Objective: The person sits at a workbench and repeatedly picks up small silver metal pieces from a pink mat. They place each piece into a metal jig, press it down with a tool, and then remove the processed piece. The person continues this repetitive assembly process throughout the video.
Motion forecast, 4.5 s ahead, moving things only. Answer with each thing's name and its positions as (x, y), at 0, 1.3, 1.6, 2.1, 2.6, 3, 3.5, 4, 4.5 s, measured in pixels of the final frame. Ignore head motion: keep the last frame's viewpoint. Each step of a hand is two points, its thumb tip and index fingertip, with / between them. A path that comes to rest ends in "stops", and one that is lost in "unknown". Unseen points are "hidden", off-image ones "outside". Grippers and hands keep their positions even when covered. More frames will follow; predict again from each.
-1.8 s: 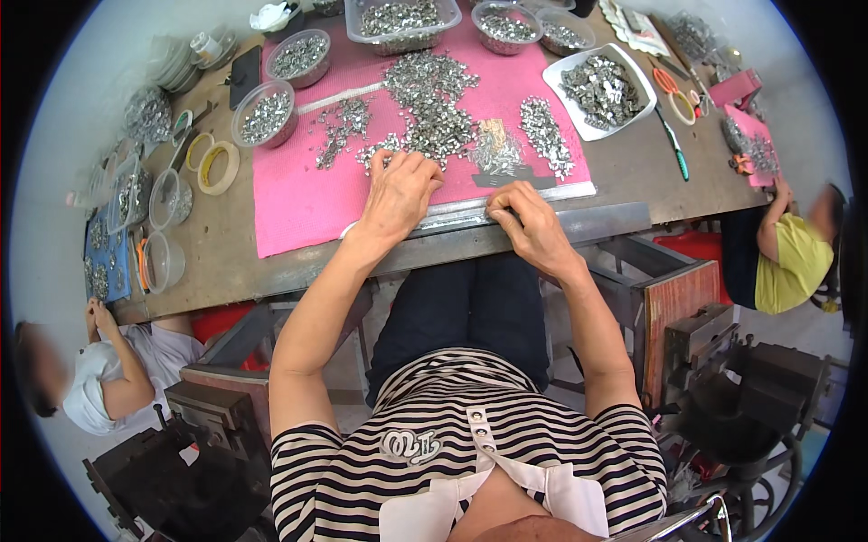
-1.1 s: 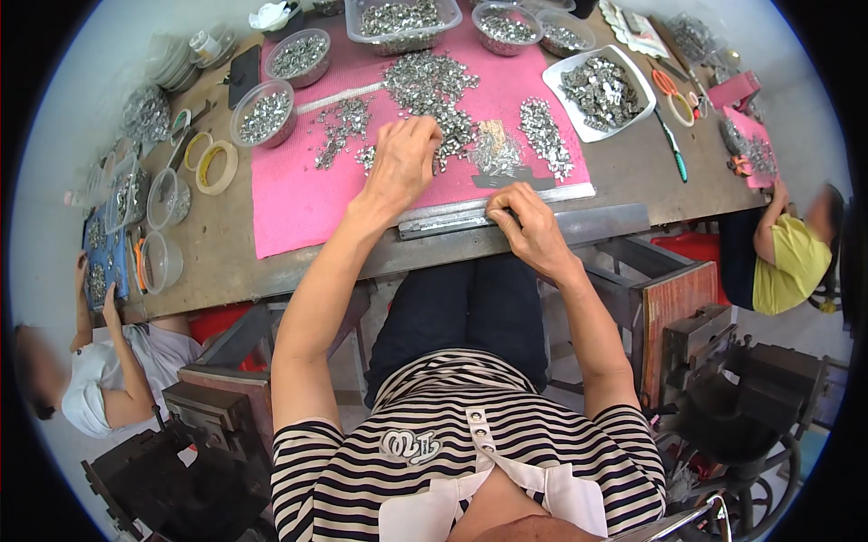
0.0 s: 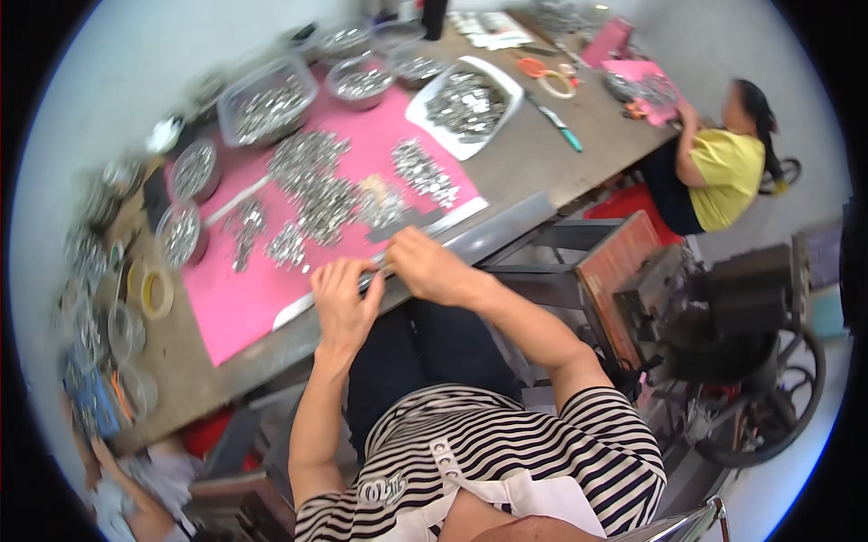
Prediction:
small silver metal piece: (381, 268) (389, 278) (401, 255) (393, 259) hidden hidden hidden hidden hidden
left hand: (377, 276)/(371, 269) (384, 286)/(386, 281) (372, 280)/(366, 268) (382, 279)/(373, 267) (374, 265)/(369, 255) (374, 222)/(370, 216) (355, 227)/(362, 215) (348, 229)/(353, 222) (360, 234)/(356, 231)
right hand: (395, 270)/(397, 263) (398, 283)/(399, 276) (408, 259)/(411, 253) (402, 260)/(404, 255) (403, 263)/(403, 258) (403, 264)/(400, 257) (384, 237)/(378, 237) (359, 245)/(362, 241) (400, 242)/(397, 237)

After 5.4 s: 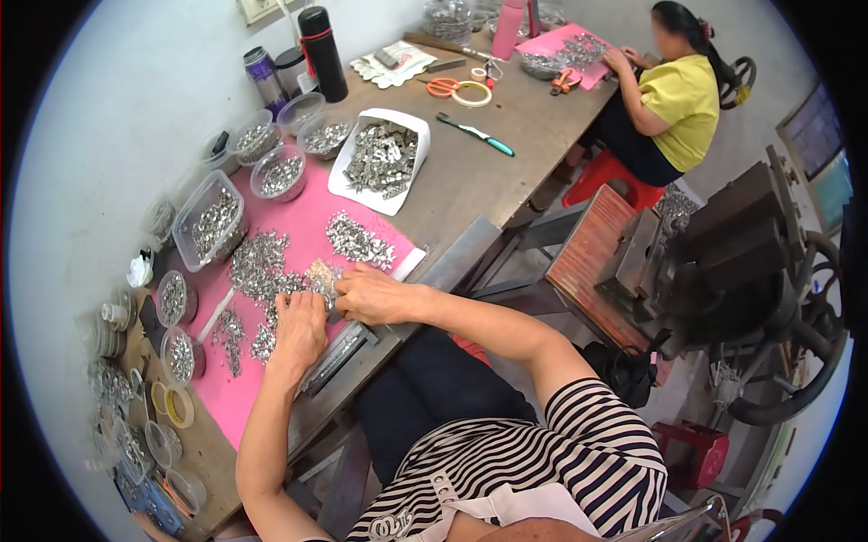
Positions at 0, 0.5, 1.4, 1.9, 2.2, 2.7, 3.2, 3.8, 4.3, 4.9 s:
left hand: (321, 316)/(319, 310) (323, 313)/(326, 306) (345, 349)/(336, 346) (347, 349)/(337, 344) (347, 348)/(339, 344) (346, 349)/(336, 343) (346, 348)/(344, 338) (345, 349)/(340, 336) (348, 351)/(350, 331) (298, 346)/(283, 332)
right hand: (348, 319)/(350, 314) (341, 317)/(345, 314) (360, 335)/(361, 332) (358, 337)/(358, 333) (359, 337)/(357, 334) (362, 344)/(354, 339) (369, 316)/(359, 309) (369, 316)/(359, 310) (369, 315)/(359, 309) (334, 311)/(325, 309)

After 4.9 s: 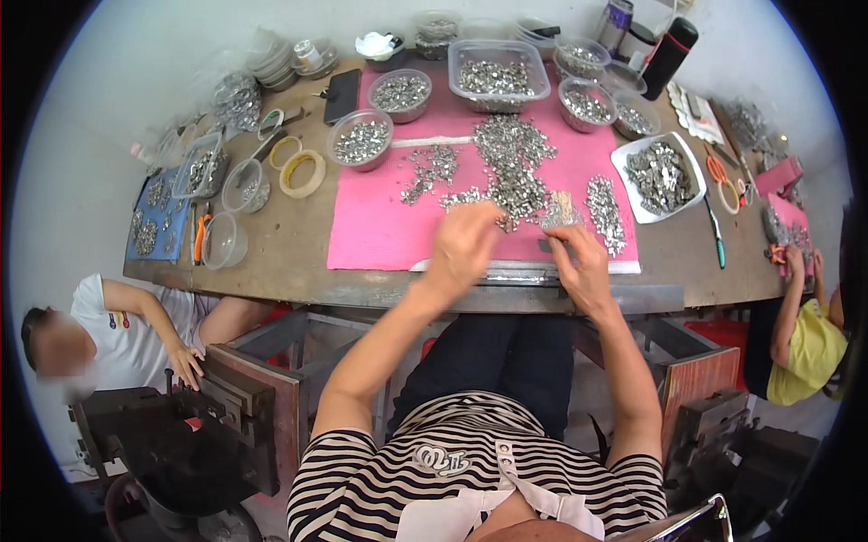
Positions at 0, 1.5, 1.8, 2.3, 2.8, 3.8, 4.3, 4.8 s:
left hand: (494, 232)/(500, 212) (402, 166)/(405, 160) (446, 203)/(451, 200) (472, 230)/(479, 222) (470, 239)/(469, 234) (440, 248)/(438, 244) stops
right hand: (551, 239)/(548, 231) (434, 167)/(436, 165) (484, 231)/(486, 229) (515, 246)/(517, 241) (518, 247)/(520, 243) (510, 264)/(510, 258) (514, 249)/(519, 246) (516, 252)/(518, 250)

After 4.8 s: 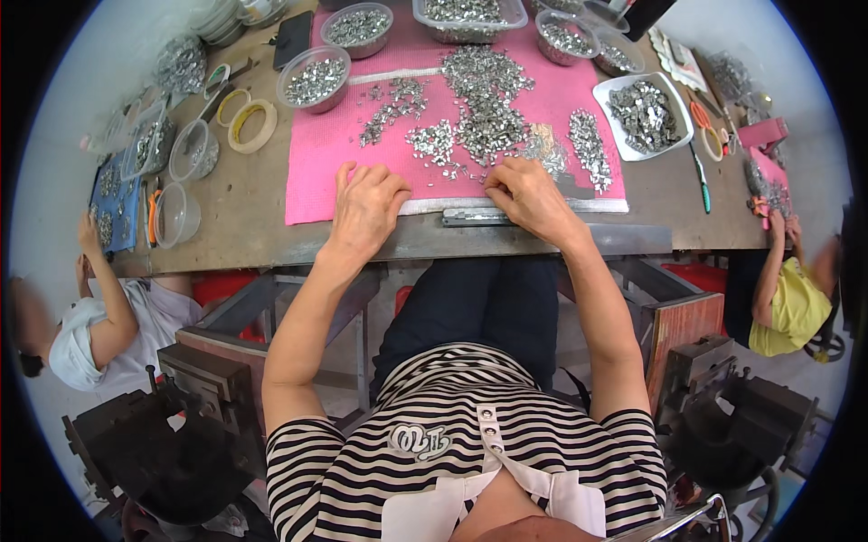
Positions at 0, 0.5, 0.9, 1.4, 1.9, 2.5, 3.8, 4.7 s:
small silver metal piece: hidden hidden hidden hidden hidden hidden (480, 33) (528, 75)
left hand: (404, 193)/(403, 189) (405, 192)/(404, 188) (453, 211)/(452, 207) (461, 215)/(461, 210) (467, 219)/(465, 210) (465, 226)/(466, 214) (467, 230)/(465, 211) (459, 129)/(451, 109)
right hand: (490, 191)/(493, 188) (486, 215)/(490, 211) (491, 219)/(490, 212) (482, 182)/(482, 178) (495, 213)/(498, 208) (493, 219)/(494, 212) (488, 33)/(491, 20) (537, 83)/(532, 76)

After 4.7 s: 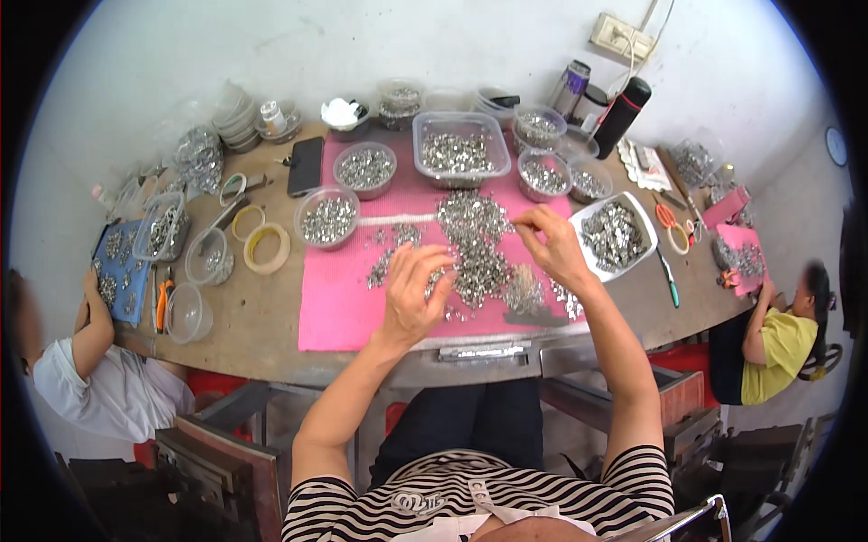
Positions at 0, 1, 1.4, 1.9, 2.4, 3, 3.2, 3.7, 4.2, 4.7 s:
small silver metal piece: hidden hidden hidden hidden hidden (459, 334) (469, 347) (475, 349) hidden hidden
left hand: (454, 279)/(448, 262) (437, 257)/(433, 253) (429, 253)/(428, 249) (441, 301)/(439, 298) (445, 316)/(445, 312) (452, 335)/(452, 331) (462, 348)/(461, 344) (468, 353)/(469, 348) (447, 313)/(443, 307) (479, 349)/(478, 344)
right hand: (519, 229)/(515, 223) (469, 132)/(467, 130) (464, 147)/(460, 134) (475, 317)/(472, 311) (479, 314)/(479, 310) (488, 338)/(492, 332) (488, 350)/(492, 345) (486, 353)/(489, 349) (462, 313)/(463, 308) (497, 349)/(501, 344)

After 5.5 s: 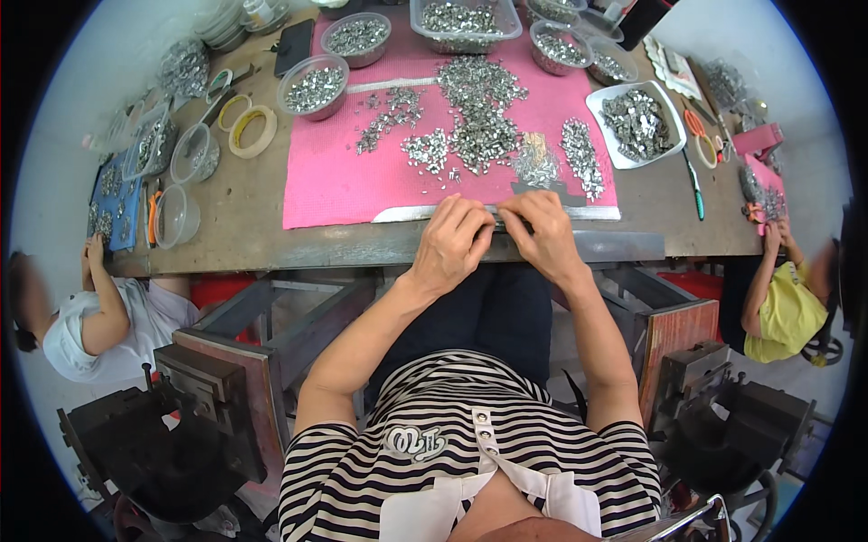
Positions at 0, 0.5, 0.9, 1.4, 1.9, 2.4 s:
small silver metal piece: hidden (462, 170) (481, 196) (508, 217) (505, 220) hidden
left hand: (487, 227)/(486, 220) (471, 212)/(469, 205) (453, 176)/(447, 169) (488, 222)/(488, 215) (491, 223)/(493, 214) (492, 229)/(497, 220)
right hand: (503, 213)/(504, 208) (467, 173)/(472, 171) (485, 198)/(490, 193) (513, 220)/(517, 216) (510, 224)/(515, 219) (511, 233)/(512, 214)

